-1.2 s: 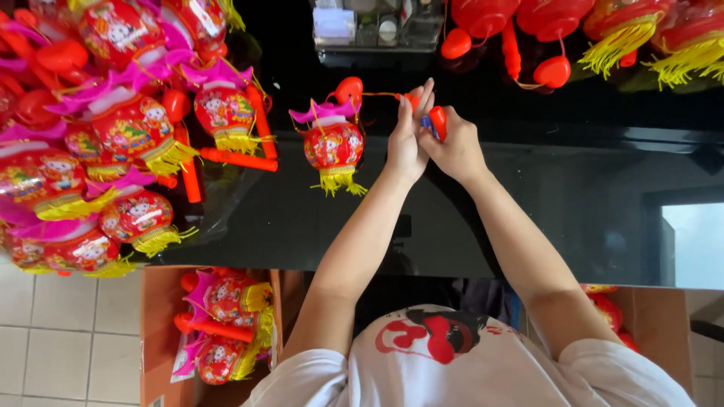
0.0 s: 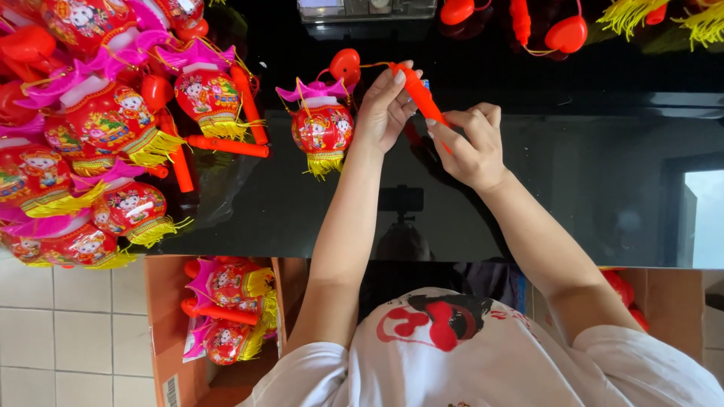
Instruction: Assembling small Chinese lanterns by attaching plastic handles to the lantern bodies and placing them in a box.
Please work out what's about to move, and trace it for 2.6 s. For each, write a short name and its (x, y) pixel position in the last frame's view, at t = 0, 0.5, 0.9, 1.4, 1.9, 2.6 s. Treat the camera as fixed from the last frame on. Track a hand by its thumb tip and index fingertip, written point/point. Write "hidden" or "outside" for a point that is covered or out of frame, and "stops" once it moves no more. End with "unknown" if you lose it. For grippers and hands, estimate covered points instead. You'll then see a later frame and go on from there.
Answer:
right hand: (436, 119)/(432, 123) (436, 125)/(448, 127) (442, 126)/(458, 126) (441, 121)/(458, 106) (437, 123)/(454, 120) (429, 123)/(453, 108)

